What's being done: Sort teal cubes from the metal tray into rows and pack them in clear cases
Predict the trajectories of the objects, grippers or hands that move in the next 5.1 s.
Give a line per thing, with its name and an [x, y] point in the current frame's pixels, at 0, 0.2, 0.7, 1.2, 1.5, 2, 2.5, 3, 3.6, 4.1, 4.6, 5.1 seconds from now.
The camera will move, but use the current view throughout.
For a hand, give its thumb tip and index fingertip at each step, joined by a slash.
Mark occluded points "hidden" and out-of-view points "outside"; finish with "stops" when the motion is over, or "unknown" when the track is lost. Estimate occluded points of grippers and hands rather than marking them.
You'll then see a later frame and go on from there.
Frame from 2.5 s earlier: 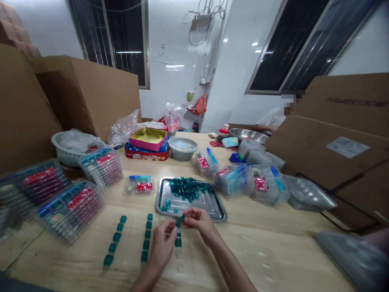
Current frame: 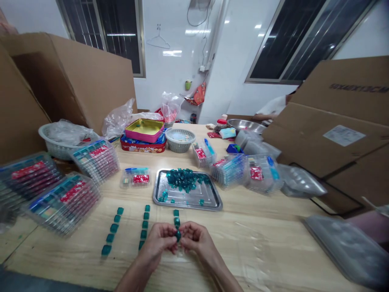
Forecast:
teal cube: hidden hidden hidden hidden [196, 186] [181, 224] [182, 234] [181, 250] [181, 249] [181, 248] [182, 253] [182, 246]
left hand: [181, 238]/[178, 234] [180, 238]/[174, 235] [177, 234]/[179, 237] [179, 235]/[183, 242] [178, 239]/[183, 241] [180, 218]/[181, 215] [185, 232]/[180, 228] [179, 252]/[180, 247] [179, 246]/[183, 255] [180, 254]/[183, 250] [186, 262]/[180, 252] [182, 245]/[183, 250]
right hand: [180, 241]/[179, 232] [180, 240]/[181, 234] [185, 239]/[181, 241] [198, 188]/[196, 189] [197, 187]/[195, 187] [184, 225]/[185, 223] [184, 234]/[185, 233] [188, 253]/[184, 256] [189, 255]/[186, 260] [186, 254]/[184, 254] [190, 260]/[186, 256] [187, 249]/[184, 251]

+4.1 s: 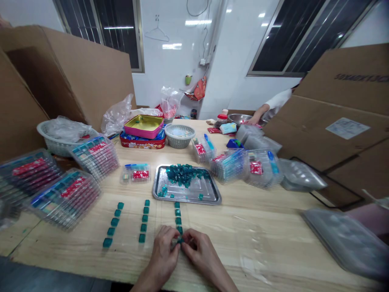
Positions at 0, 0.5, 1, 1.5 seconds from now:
left hand: [179, 246]/[182, 242] [184, 253]/[179, 244] [181, 237]/[182, 242] [186, 241]/[187, 246]

